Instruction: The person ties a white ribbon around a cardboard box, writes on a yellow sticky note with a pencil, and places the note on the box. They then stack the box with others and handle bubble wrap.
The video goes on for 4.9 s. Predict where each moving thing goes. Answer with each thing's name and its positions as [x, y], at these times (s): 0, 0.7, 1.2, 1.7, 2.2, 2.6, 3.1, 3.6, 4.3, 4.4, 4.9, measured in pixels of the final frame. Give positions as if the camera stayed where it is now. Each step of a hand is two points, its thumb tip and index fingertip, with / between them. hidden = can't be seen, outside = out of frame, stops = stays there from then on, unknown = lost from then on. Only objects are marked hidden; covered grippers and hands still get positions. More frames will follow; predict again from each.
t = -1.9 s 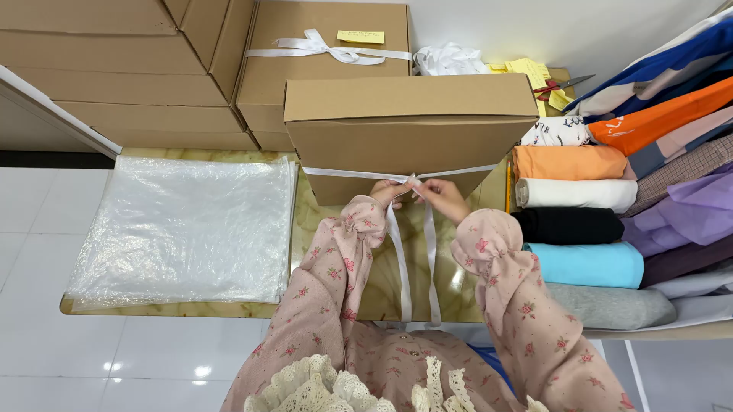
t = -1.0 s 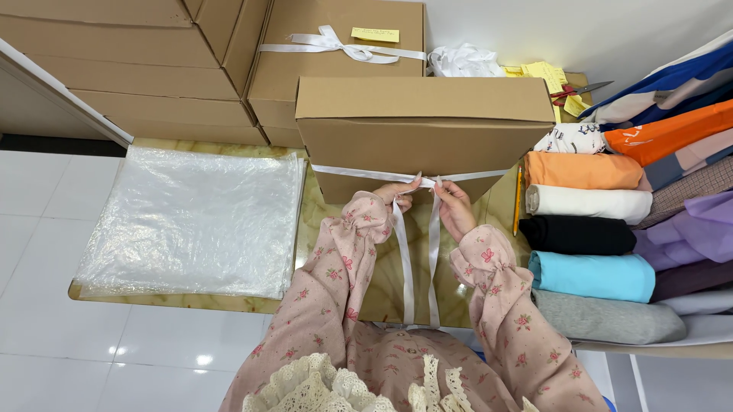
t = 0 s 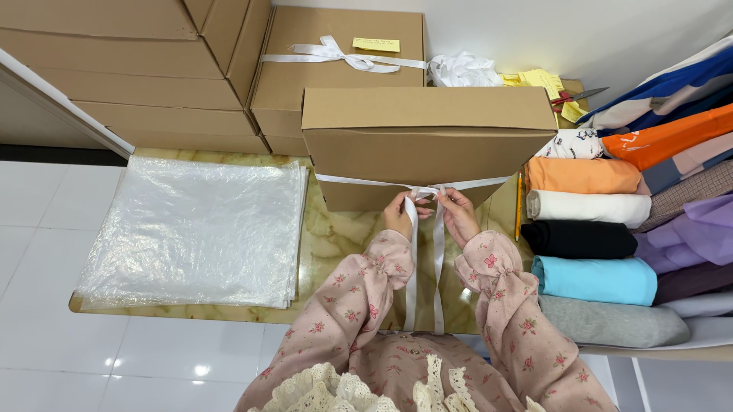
left hand: [414, 191]/[420, 192] [415, 178]/[425, 178] [426, 116]/[436, 120] [437, 106]/[444, 115] [423, 102]/[425, 91] [424, 111]/[421, 104] [434, 111]/[433, 108] [438, 114]/[440, 96] [438, 159]/[438, 95] [437, 162]/[437, 94] [437, 146]/[440, 94]
right hand: [440, 189]/[437, 191] [412, 200]/[411, 199] [406, 205]/[407, 201] [415, 216]/[415, 212] [409, 214]/[413, 212] [410, 213]/[414, 211] [416, 211]/[427, 207] [417, 219]/[419, 212] [415, 219]/[417, 212] [412, 219]/[414, 212] [415, 221]/[409, 213]

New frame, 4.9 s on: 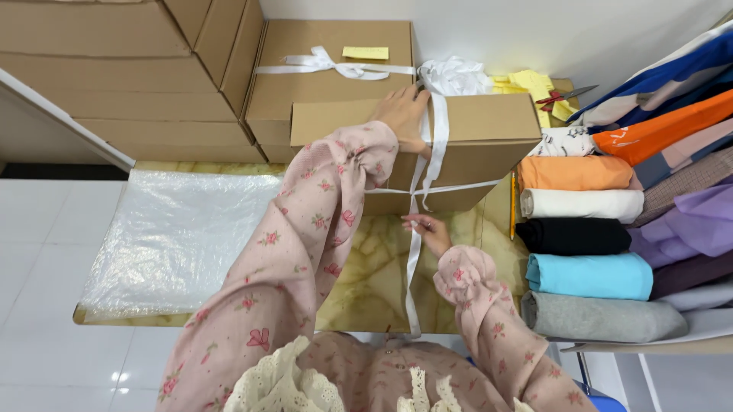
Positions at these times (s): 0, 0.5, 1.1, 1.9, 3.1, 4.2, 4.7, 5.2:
brown cardboard box: [415, 152] [381, 132] [349, 167] [360, 273] [395, 244] [406, 242] stops
white ribbon: [413, 192] [396, 179] [359, 213] [358, 240] [417, 238] [413, 238] [415, 241] [414, 245]
left hand: [427, 147]/[427, 95] [354, 141]/[338, 74] [297, 190]/[290, 112] [331, 283]/[354, 204] [414, 314]/[415, 294] [409, 240]/[412, 237] [416, 233]/[418, 226] [424, 230]/[426, 226]
right hand: [411, 222]/[405, 215] [440, 228]/[425, 220] [440, 201]/[421, 222] [443, 155]/[421, 172] [413, 194]/[410, 193] [420, 238]/[414, 237] [416, 262]/[411, 264] [408, 271]/[405, 276]

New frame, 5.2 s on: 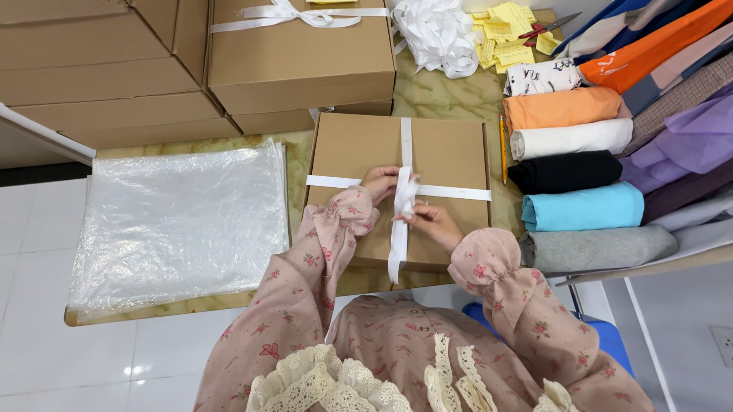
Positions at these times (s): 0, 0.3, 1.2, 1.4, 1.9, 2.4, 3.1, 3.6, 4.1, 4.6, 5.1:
white ribbon: [404, 192] [398, 192] [403, 180] [403, 180] [401, 184] [397, 183] stops
left hand: [412, 177]/[414, 173] [396, 181]/[399, 173] [399, 173]/[401, 167] [397, 174]/[398, 167] [398, 172]/[398, 174] [399, 176]/[394, 175] [401, 166]/[395, 170] [402, 163]/[398, 167] [401, 166]/[398, 168] [398, 169]/[394, 172] [394, 174]/[387, 170]
right hand: [401, 216]/[399, 222] [418, 207]/[403, 193] [402, 176]/[411, 170] [402, 172]/[409, 169] [409, 158]/[405, 165] [406, 195]/[407, 188] [373, 209]/[376, 206] [384, 200]/[381, 179] [397, 185]/[395, 174] [415, 177]/[417, 177] [434, 186]/[439, 176]

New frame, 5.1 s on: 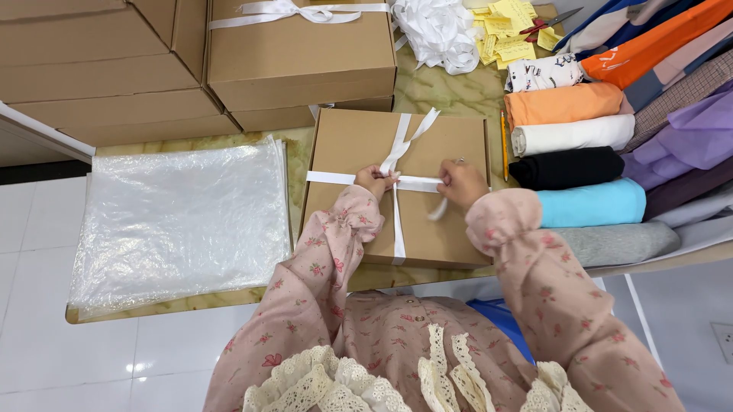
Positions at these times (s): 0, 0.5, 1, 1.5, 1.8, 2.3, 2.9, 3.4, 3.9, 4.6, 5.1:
left hand: [398, 175]/[390, 171] [407, 175]/[400, 169] [383, 180]/[375, 172] [382, 186]/[377, 177] [381, 189]/[374, 179] [358, 181]/[349, 173] [377, 194]/[376, 174] [390, 223]/[396, 230] [385, 185]/[389, 201] [379, 163]/[380, 166] [393, 161]/[389, 157]
right hand: [438, 186]/[443, 177] [410, 178]/[414, 179] [412, 182]/[419, 180] [417, 189]/[417, 176] [418, 193]/[410, 177] [420, 204]/[400, 195] [425, 198]/[402, 190] [420, 197]/[399, 189] stops

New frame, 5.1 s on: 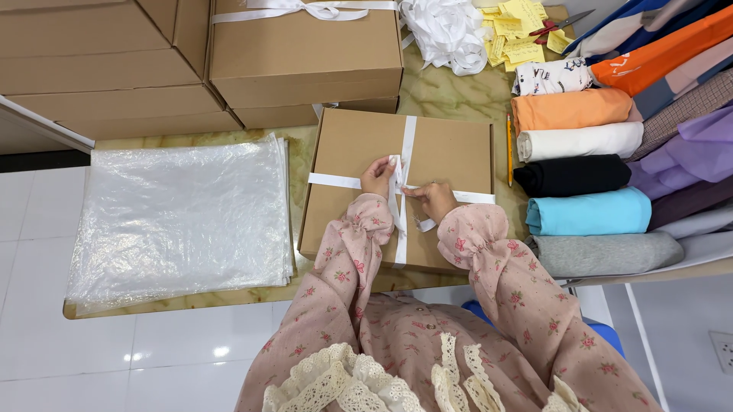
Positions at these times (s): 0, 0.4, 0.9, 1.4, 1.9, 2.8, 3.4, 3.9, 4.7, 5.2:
left hand: [396, 157]/[392, 152] [402, 163]/[397, 153] [409, 171]/[388, 152] [401, 176]/[400, 179] [402, 176]/[401, 178] [397, 177]/[395, 179] [398, 177]/[396, 178] [407, 188]/[401, 164] [403, 183]/[404, 175] [402, 189]/[409, 177]
right hand: [421, 197]/[400, 190] [421, 198]/[402, 192] [422, 197]/[404, 191] [418, 192]/[408, 182] [425, 198]/[432, 205] [416, 162]/[412, 169] [410, 178]/[412, 169] [406, 179]/[398, 171] [395, 195]/[394, 179] [400, 180]/[396, 176]

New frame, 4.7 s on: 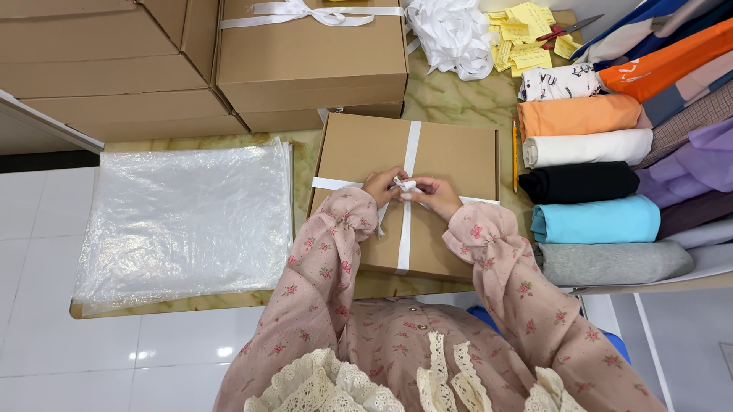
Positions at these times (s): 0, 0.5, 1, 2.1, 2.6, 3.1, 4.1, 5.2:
left hand: [407, 187]/[408, 178] [406, 192]/[413, 181] [404, 195]/[413, 188] [405, 185]/[403, 181] [378, 185]/[376, 183] [375, 187]/[371, 183] [403, 191]/[399, 181] [408, 193]/[404, 185]
right hand: [398, 199]/[397, 182] [404, 183]/[400, 179] [418, 188]/[417, 192] [410, 193]/[407, 196] [428, 183]/[431, 193] [444, 189]/[427, 177] [414, 202]/[422, 203] [422, 205]/[428, 206]

